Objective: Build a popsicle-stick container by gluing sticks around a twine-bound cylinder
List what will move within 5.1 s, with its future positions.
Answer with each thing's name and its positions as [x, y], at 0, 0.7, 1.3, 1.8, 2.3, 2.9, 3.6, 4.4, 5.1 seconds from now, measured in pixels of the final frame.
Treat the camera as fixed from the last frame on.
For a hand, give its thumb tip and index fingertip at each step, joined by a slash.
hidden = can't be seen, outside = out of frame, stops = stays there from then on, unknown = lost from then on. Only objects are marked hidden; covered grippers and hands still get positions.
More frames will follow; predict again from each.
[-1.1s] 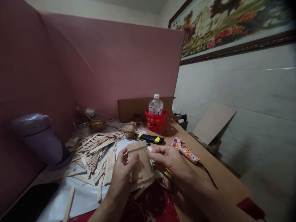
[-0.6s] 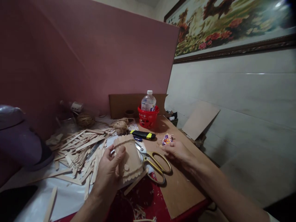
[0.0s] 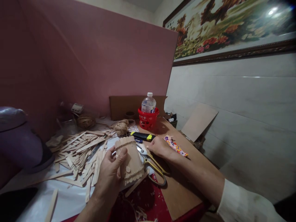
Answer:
twine-bound popsicle-stick container: [129, 161] [130, 161] [131, 160] [133, 157] [138, 160] [141, 163] stops
floral-patterned glue gun: [175, 146] [172, 144] [172, 143] [189, 128] [185, 141] [178, 157] [172, 157] stops
left hand: [130, 148]/[122, 144] [128, 148]/[126, 145] [127, 146]/[131, 145] [133, 152]/[133, 147] [135, 156]/[132, 149] [143, 159]/[140, 148] [144, 163]/[145, 150] [141, 162]/[137, 147] [142, 162]/[138, 147]
right hand: [148, 145]/[151, 145] [171, 150]/[170, 142] [172, 144]/[168, 144] [189, 140]/[186, 141] [181, 152]/[177, 157] [172, 171]/[165, 172] [167, 169]/[162, 177] [168, 170]/[162, 178] [169, 170]/[161, 176]

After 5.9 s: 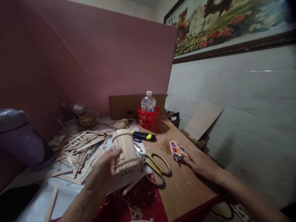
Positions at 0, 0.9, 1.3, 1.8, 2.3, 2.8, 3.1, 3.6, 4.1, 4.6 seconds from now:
twine-bound popsicle-stick container: [125, 152] [124, 153] [124, 153] [125, 153] [130, 156] stops
small cut wooden piece: hidden hidden hidden [146, 137] [139, 144] [133, 149] [132, 152] [132, 152] [132, 155] [137, 150]
left hand: [124, 151]/[122, 145] [124, 151]/[120, 148] [125, 150]/[122, 146] [125, 150]/[124, 145] [129, 152]/[130, 146] [132, 154]/[130, 146] [131, 153]/[129, 147] [131, 154]/[126, 147] [133, 154]/[126, 144] [133, 155]/[129, 145]
right hand: [183, 154]/[179, 148] [149, 147]/[148, 150] [144, 148]/[145, 146] [146, 139]/[147, 140] [137, 147]/[141, 147] [134, 151]/[134, 149] [134, 153]/[133, 153] [136, 155]/[136, 157] [138, 156]/[136, 159] [141, 149]/[139, 154]

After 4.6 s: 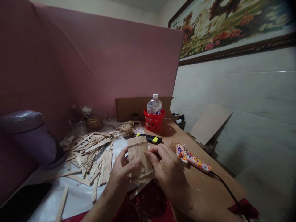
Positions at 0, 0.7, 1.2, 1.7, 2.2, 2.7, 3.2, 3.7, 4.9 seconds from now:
small cut wooden piece: [145, 153] [145, 153] [143, 153] [143, 152] [143, 152] [145, 154] [146, 155] [136, 151] hidden
left hand: [142, 157]/[137, 147] [142, 157]/[137, 147] [141, 158]/[137, 147] [140, 157]/[136, 147] [142, 158]/[137, 147] [144, 159]/[140, 149] [145, 160]/[141, 148] [134, 154]/[138, 144] [134, 150]/[134, 144]
right hand: [150, 151]/[148, 157] [152, 155]/[148, 155] [152, 164]/[143, 151] [156, 166]/[145, 150] [154, 164]/[145, 150] [150, 156]/[146, 157] [151, 156]/[147, 161] [145, 147]/[143, 141] [134, 168]/[142, 145]

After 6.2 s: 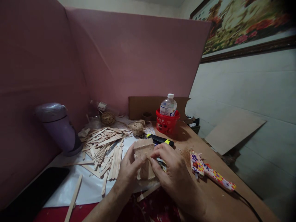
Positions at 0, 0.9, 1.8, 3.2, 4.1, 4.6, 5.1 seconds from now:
right hand: [154, 159]/[151, 161] [155, 161]/[150, 165] [154, 157]/[152, 144] [150, 157]/[153, 141] stops

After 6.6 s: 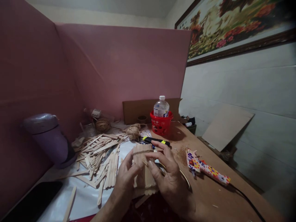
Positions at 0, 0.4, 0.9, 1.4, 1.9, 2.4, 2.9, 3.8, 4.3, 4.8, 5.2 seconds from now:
twine-bound popsicle-stick container: [144, 169] [143, 170] [143, 168] [143, 169] [143, 169] [144, 168] [142, 169] [144, 169] [140, 162] [141, 163] [130, 158]
left hand: [144, 158]/[143, 145] [144, 161]/[145, 148] [144, 160]/[141, 147] [144, 160]/[141, 147] [144, 159]/[141, 149] [143, 158]/[139, 147] [138, 155]/[141, 147] [143, 156]/[144, 149] [139, 154]/[138, 147] [141, 156]/[136, 140] [130, 151]/[127, 143]
right hand: [151, 161]/[146, 156] [149, 164]/[144, 160] [149, 164]/[146, 164] [150, 164]/[147, 165] [150, 165]/[147, 166] [153, 163]/[149, 156] [150, 161]/[148, 157] [150, 160]/[147, 156] [139, 171]/[144, 152] [141, 168]/[146, 148] [164, 145]/[161, 141]

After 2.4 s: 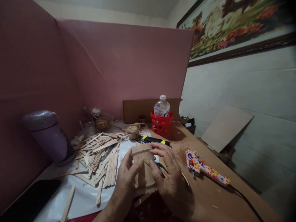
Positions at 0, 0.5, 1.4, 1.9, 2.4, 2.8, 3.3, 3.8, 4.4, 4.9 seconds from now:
twine-bound popsicle-stick container: [144, 168] [143, 168] [144, 168] [140, 162] [141, 162] [130, 157] [116, 151] [118, 151] [127, 158] [123, 155]
wooden popsicle stick: hidden hidden hidden hidden hidden hidden [144, 169] [143, 166] [151, 144] [144, 145]
left hand: [143, 157]/[139, 146] [138, 155]/[142, 147] [143, 156]/[144, 149] [139, 153]/[138, 146] [141, 155]/[136, 139] [130, 150]/[127, 142] [114, 142]/[117, 141] [115, 144]/[118, 143] [128, 148]/[128, 150] [122, 146]/[124, 146]
right hand: [153, 163]/[149, 155] [151, 160]/[148, 156] [151, 159]/[148, 156] [139, 170]/[144, 151] [142, 168]/[146, 148] [165, 145]/[162, 140] [146, 163]/[148, 167] [150, 155]/[149, 158] [156, 151]/[151, 147] [153, 149]/[154, 157]

